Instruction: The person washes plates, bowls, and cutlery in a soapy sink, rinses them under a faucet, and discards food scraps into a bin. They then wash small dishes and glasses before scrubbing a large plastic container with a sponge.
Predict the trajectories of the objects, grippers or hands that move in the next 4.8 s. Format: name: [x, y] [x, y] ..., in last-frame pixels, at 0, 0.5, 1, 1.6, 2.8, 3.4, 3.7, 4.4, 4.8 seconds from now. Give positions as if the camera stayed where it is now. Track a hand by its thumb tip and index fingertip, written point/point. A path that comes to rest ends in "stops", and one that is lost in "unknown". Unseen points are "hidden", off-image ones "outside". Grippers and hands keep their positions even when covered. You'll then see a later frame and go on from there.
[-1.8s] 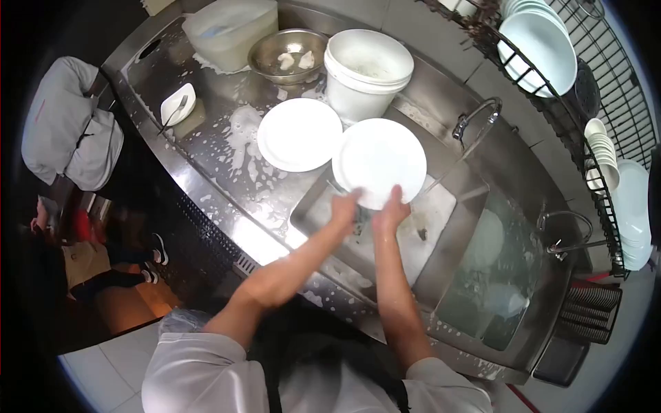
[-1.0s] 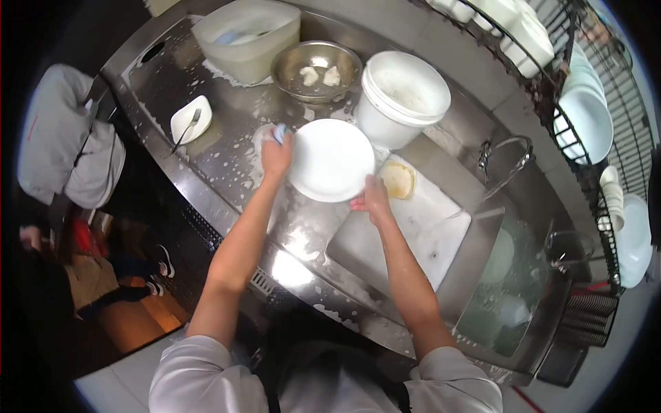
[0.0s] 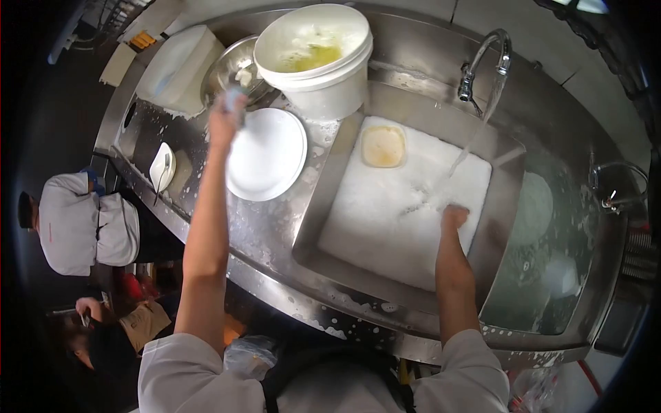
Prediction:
blue-green sponge: [236, 101] [253, 122] [281, 177] [423, 168] [304, 209] [228, 193] [232, 161] [256, 123] [214, 138]
round white plate: hidden hidden [441, 179] [432, 216] [345, 163] [257, 154] stops
left hand: [244, 94]/[238, 96] [264, 131]/[257, 115] [276, 182]/[277, 165] [433, 175]/[427, 162] [310, 196]/[300, 188] [236, 200]/[229, 194] [239, 168]/[238, 161] [264, 132]/[257, 115] [214, 144]/[216, 124]
right hand: [451, 205]/[456, 211] [454, 203]/[454, 208] [444, 193]/[442, 191] [467, 231]/[459, 232] [360, 199]/[361, 188] [289, 164]/[309, 148] [282, 165]/[303, 143] [441, 195]/[444, 192] [441, 207]/[445, 212]

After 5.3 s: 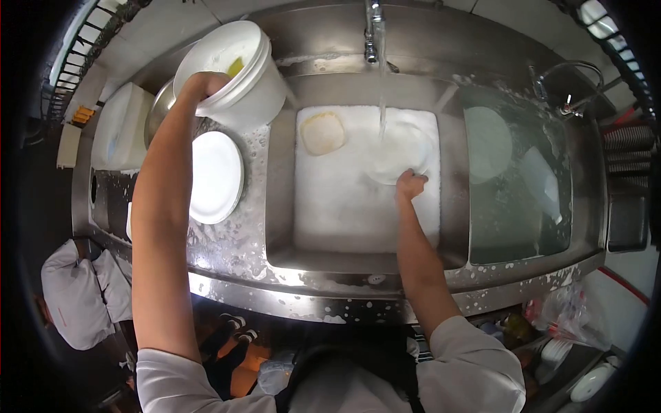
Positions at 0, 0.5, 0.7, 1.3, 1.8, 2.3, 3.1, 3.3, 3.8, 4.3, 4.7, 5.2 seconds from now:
blue-green sponge: [216, 170] [301, 157] [365, 194] [386, 206] [337, 213] [224, 214] [200, 174] [214, 58] [233, 64] [215, 54] [248, 113] [394, 183]
round white plate: [399, 153] [374, 149] [378, 158] [378, 177] [356, 154] [279, 176] [207, 175] stops
round white plate: hidden hidden hidden hidden hidden hidden hidden hidden hidden [387, 142] [395, 148] [370, 182]
left hand: [239, 94]/[238, 93] [308, 166]/[302, 141] [371, 203]/[364, 188] [380, 212]/[379, 192] [335, 196]/[329, 189] [244, 214]/[243, 208] [187, 158]/[203, 157] [217, 70]/[206, 60] [234, 67]/[233, 56] [216, 49]/[208, 39] [250, 117]/[238, 99] [393, 195]/[395, 179]
right hand: [410, 171]/[418, 176] [400, 165]/[396, 161] [416, 167]/[410, 174] [423, 172]/[411, 186] [385, 181]/[379, 175] [295, 185]/[295, 177] [335, 155]/[340, 153] [393, 170]/[397, 167] [395, 176]/[400, 173] [390, 156]/[391, 159] [413, 153]/[414, 153] [409, 177]/[403, 182]

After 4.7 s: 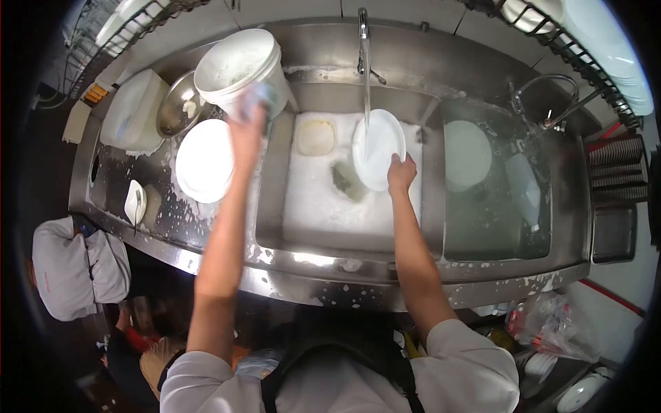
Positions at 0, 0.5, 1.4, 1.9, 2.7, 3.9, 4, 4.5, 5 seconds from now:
blue-green sponge: [259, 100] [375, 176] [267, 192] [236, 191] [192, 188] [178, 199] [160, 162] [184, 144] [231, 114]
round white plate: [379, 150] [354, 173] [316, 170] [257, 160] [201, 163] [198, 178] stops
round white plate: hidden hidden hidden hidden hidden hidden hidden [382, 152] [365, 145]
left hand: [261, 103]/[253, 89] [373, 187]/[376, 172] [287, 191]/[287, 182] [243, 187]/[240, 185] [198, 190]/[189, 180] [178, 202]/[178, 191] [161, 162]/[160, 157] [244, 81]/[244, 77] [240, 124]/[239, 106]
right hand: [395, 155]/[396, 156] [388, 171]/[384, 177] [345, 177]/[337, 174] [261, 185]/[267, 179] [225, 158]/[242, 153] [383, 171]/[393, 172] [383, 169]/[388, 174] [393, 166]/[398, 171] [378, 160]/[375, 156]

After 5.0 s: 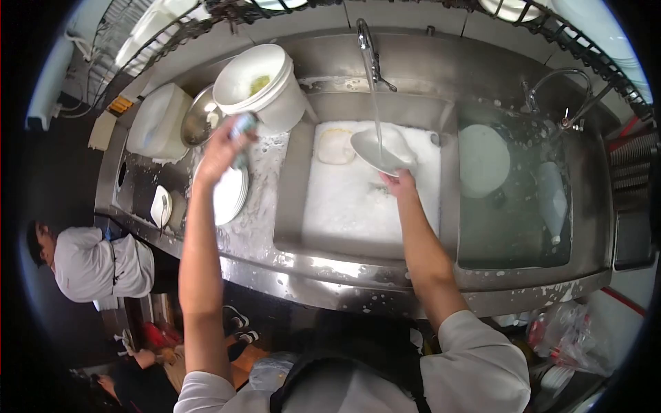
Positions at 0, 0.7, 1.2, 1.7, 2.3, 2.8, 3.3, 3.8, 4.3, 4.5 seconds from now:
blue-green sponge: [244, 127] [306, 183] [361, 180] hidden hidden [271, 217] [202, 210] [206, 208] [204, 170] [193, 200]
round white plate: [380, 153] [355, 186] [330, 200] [349, 188] [299, 184] [257, 171] [213, 186] stops
left hand: [251, 136]/[251, 120] [320, 185]/[316, 173] [366, 192]/[359, 170] [313, 176]/[321, 170] [266, 196]/[264, 188] [255, 201]/[263, 197] [212, 215]/[202, 203] [214, 214]/[210, 200] [213, 172]/[207, 162] [201, 196]/[192, 190]
right hand: [394, 168]/[392, 163] [382, 190]/[381, 192] [372, 187]/[372, 200] [380, 187]/[381, 184] [321, 187]/[318, 178] [270, 178]/[278, 171] [235, 190]/[253, 171] [320, 171]/[321, 167] [386, 176]/[384, 179] [391, 172]/[397, 177]

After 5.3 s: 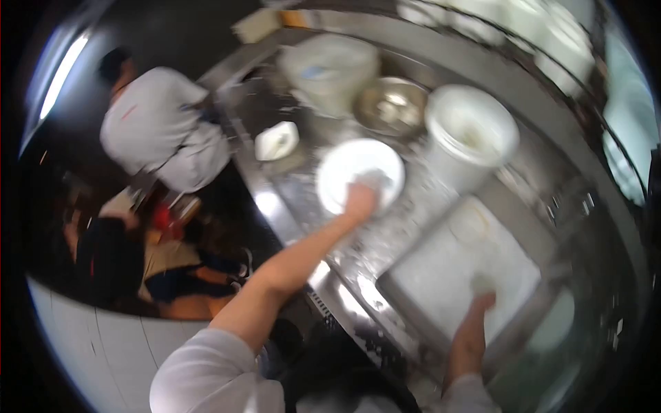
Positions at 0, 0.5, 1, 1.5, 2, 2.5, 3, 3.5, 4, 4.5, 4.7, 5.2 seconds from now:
blue-green sponge: [373, 182] [363, 194] [446, 251] [471, 307] [446, 283] [423, 272] [397, 260] [371, 248] [397, 245] stops
round white plate: hidden [495, 274] [511, 249] [488, 293] [488, 268] [449, 225] [435, 233] [387, 194] [357, 174] stops
left hand: [376, 191]/[380, 174] [366, 203]/[370, 188] [443, 264]/[455, 247] [474, 321]/[489, 305] [460, 276]/[457, 266] [415, 238]/[411, 230] [399, 219]/[401, 212] [367, 228]/[376, 229] [398, 257]/[399, 233] [400, 255]/[406, 231] stops
right hand: [482, 283]/[485, 287] [505, 273]/[502, 273] [527, 271]/[525, 279] [515, 317]/[502, 317] [494, 303]/[492, 293] [455, 261]/[457, 253] [440, 258]/[441, 248] [396, 214]/[393, 220] [487, 280]/[486, 281] [479, 279]/[483, 283] [481, 284]/[485, 291] [491, 280]/[484, 273]

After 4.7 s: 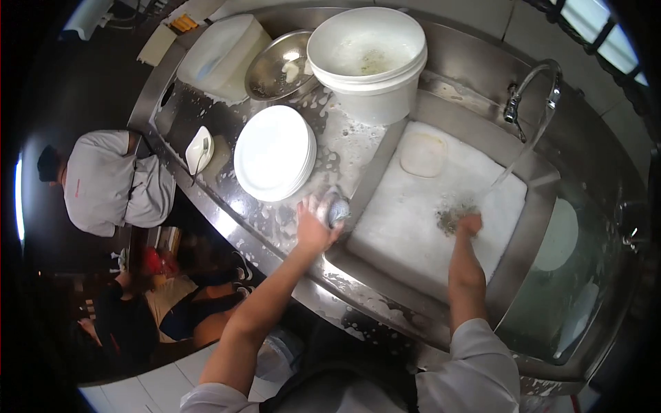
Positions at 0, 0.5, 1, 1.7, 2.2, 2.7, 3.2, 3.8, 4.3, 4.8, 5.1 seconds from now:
blue-green sponge: [334, 210] [333, 211] [336, 213] [431, 236] [459, 218] [356, 191] [291, 181] [299, 223] [240, 153] [285, 157] [284, 157]
round white plate: hidden hidden [463, 215] [453, 233] [419, 238] [418, 198] [360, 182] [299, 160] [269, 152] stops
left hand: [342, 221]/[336, 194] [340, 221]/[334, 195] [340, 223]/[330, 192] [433, 247]/[427, 229] [452, 236]/[455, 209] [380, 206]/[375, 197] [310, 192]/[312, 180] [287, 205]/[297, 201] [257, 154]/[245, 139] [299, 166]/[287, 144] [299, 166]/[289, 146]
right hand: [462, 214]/[470, 218] [471, 206]/[462, 201] [476, 219]/[474, 217] [477, 259]/[472, 261] [475, 254]/[464, 256] [445, 231]/[443, 217] [378, 209]/[376, 196] [314, 174]/[319, 176] [457, 211]/[456, 212] [453, 210]/[462, 208] [451, 211]/[465, 210]

